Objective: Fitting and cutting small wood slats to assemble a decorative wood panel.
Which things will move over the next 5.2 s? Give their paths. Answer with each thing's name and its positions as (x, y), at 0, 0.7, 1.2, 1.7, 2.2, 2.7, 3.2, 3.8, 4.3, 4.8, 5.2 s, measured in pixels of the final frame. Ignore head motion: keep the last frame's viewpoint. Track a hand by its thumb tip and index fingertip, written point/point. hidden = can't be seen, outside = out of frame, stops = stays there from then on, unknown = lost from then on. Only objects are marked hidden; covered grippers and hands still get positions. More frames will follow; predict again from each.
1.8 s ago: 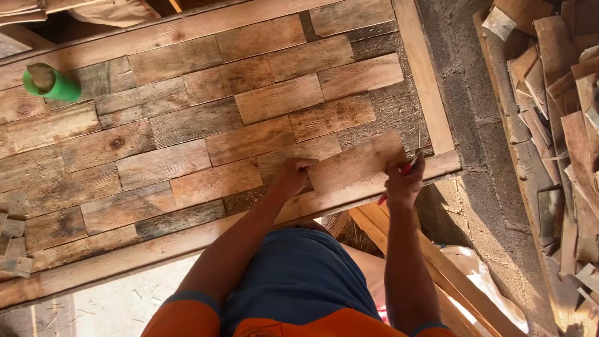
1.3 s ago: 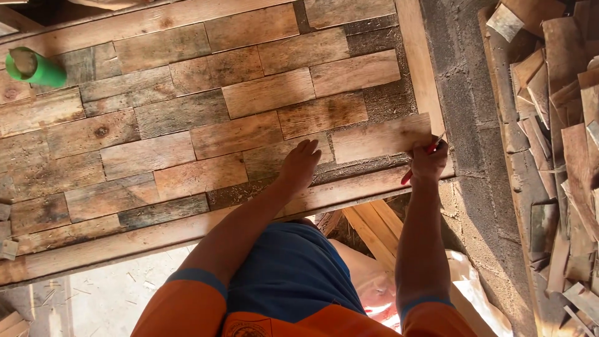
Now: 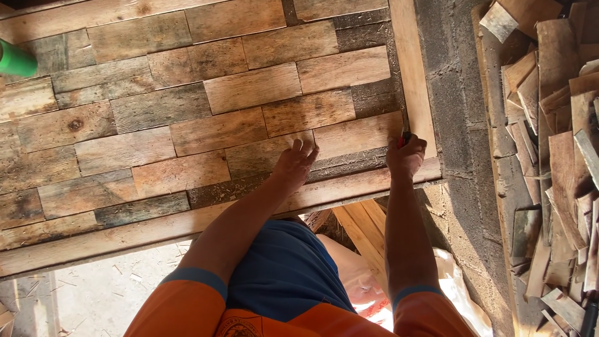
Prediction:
red utility knife: (404, 138) (400, 140) (402, 138) (404, 135) (415, 139) (373, 142) (380, 138) (384, 139) (424, 121) (420, 124) (420, 124)
left hand: (302, 167)/(316, 147) (301, 167)/(317, 146) (302, 166)/(317, 146) (304, 165)/(316, 145) (265, 167)/(261, 145) (292, 176)/(299, 155) (304, 166)/(308, 146) (299, 167)/(316, 149) stops
right hand: (392, 139)/(408, 139) (389, 138)/(403, 135) (387, 138)/(406, 133) (389, 141)/(409, 130) (404, 138)/(424, 133) (368, 151)/(372, 124) (381, 153)/(370, 118) (385, 148)/(372, 119) (412, 124)/(422, 120) (404, 128)/(413, 129) (404, 129)/(412, 130)

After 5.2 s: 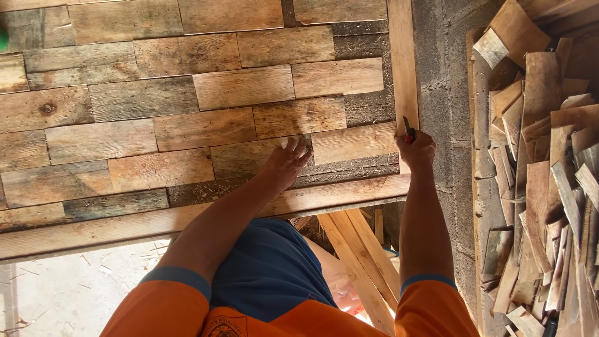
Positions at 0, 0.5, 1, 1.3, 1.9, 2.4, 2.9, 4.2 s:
red utility knife: (410, 134) (410, 135) (418, 144) (382, 163) (318, 176) stops
left hand: (296, 168)/(313, 150) (293, 167)/(313, 151) (288, 166)/(302, 144) (214, 164)/(214, 148) (231, 181)/(227, 161) (233, 178)/(229, 164) (233, 177)/(229, 164) (224, 173)/(208, 152)
right hand: (395, 138)/(403, 139) (397, 140)/(403, 142) (403, 146)/(408, 150) (370, 161)/(374, 163) (311, 178)/(324, 156) (312, 179)/(322, 158) (313, 179)/(321, 158) (309, 181)/(317, 160)

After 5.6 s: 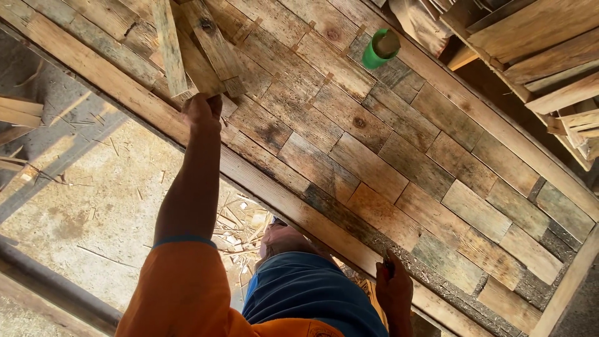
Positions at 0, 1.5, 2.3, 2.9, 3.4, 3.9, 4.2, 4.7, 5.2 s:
red utility knife: (388, 266) (467, 304) (465, 313) (458, 308) (454, 308) (457, 307) (459, 306) (460, 307) (418, 282)
narrow tan wood slat: (195, 58) (450, 313) (452, 317) (440, 311) (455, 327) (458, 327) (459, 328) (458, 326) (457, 331)
left hand: (209, 95)/(199, 98) (379, 244)/(386, 241) (361, 271)/(371, 262) (354, 277)/(372, 265) (356, 280)/(381, 269) stops
right hand: (378, 264)/(390, 250) (456, 292)/(458, 287) (455, 305)/(457, 306) (445, 300)/(447, 302) (443, 300)/(443, 303) (445, 302)/(449, 304) (443, 302)/(450, 304) (446, 301)/(453, 306) (417, 289)/(418, 281)

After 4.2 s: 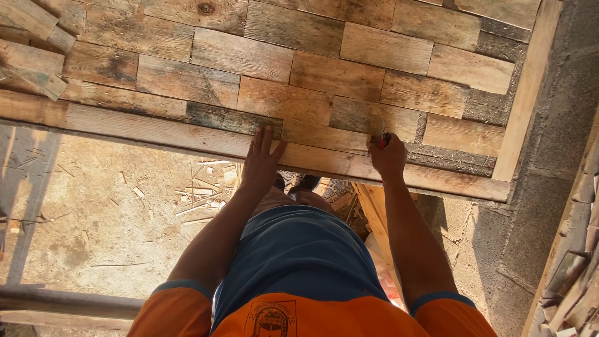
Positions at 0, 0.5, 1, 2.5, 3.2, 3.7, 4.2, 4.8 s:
red utility knife: (385, 140) (386, 140) (318, 130) (317, 131) (316, 129) (315, 127) (286, 79) (274, 37)
narrow tan wood slat: (326, 137) (327, 136) (323, 137) (325, 138) (324, 138) (315, 139) (287, 111) (267, 74)
left hand: (268, 160)/(284, 139) (267, 159)/(284, 138) (268, 160)/(284, 137) (271, 160)/(284, 138) (268, 160)/(281, 137) (294, 143)/(285, 132) (271, 90)/(272, 87) (254, 48)/(249, 32)
right hand: (368, 144)/(377, 143) (370, 142)/(380, 143) (319, 137)/(319, 130) (309, 132)/(302, 126) (302, 130)/(300, 123) (311, 133)/(303, 121) (292, 91)/(290, 60) (276, 52)/(278, 30)

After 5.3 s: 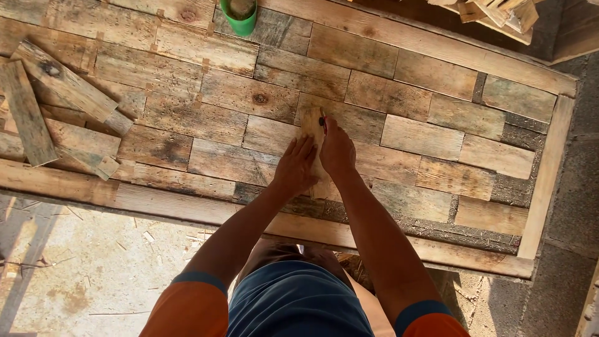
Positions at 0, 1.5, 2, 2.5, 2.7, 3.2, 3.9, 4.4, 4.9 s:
red utility knife: (323, 123) (326, 140) (326, 148) (328, 161) (328, 164) (329, 175) (329, 186) (331, 198) (334, 209)
right hand: (326, 137)/(330, 119) (330, 154)/(329, 136) (332, 163)/(331, 143) (334, 174)/(332, 158) (334, 178)/(332, 160) (335, 189)/(333, 172) (335, 203)/(335, 185) (336, 217)/(338, 197) (338, 226)/(339, 206)

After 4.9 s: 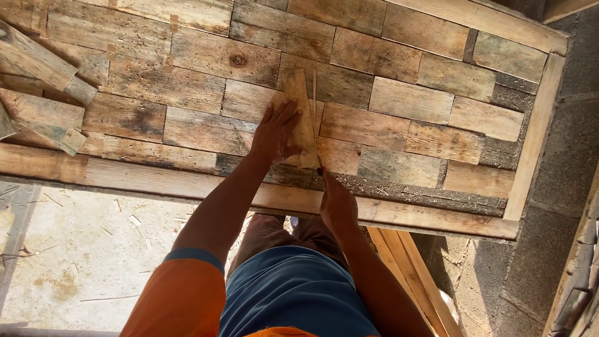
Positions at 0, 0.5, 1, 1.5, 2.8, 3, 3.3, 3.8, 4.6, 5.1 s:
red utility knife: (321, 172) (315, 146) (316, 149) (317, 155) (318, 172) (318, 175) (319, 180) (317, 156) (339, 115) (340, 125)
right hand: (325, 189)/(326, 168) (321, 162)/(323, 140) (320, 165)/(322, 145) (320, 176)/(323, 154) (320, 190)/(323, 171) (320, 194)/(324, 173) (322, 197)/(325, 178) (320, 172)/(323, 152) (321, 134)/(326, 128) (321, 141)/(328, 139)

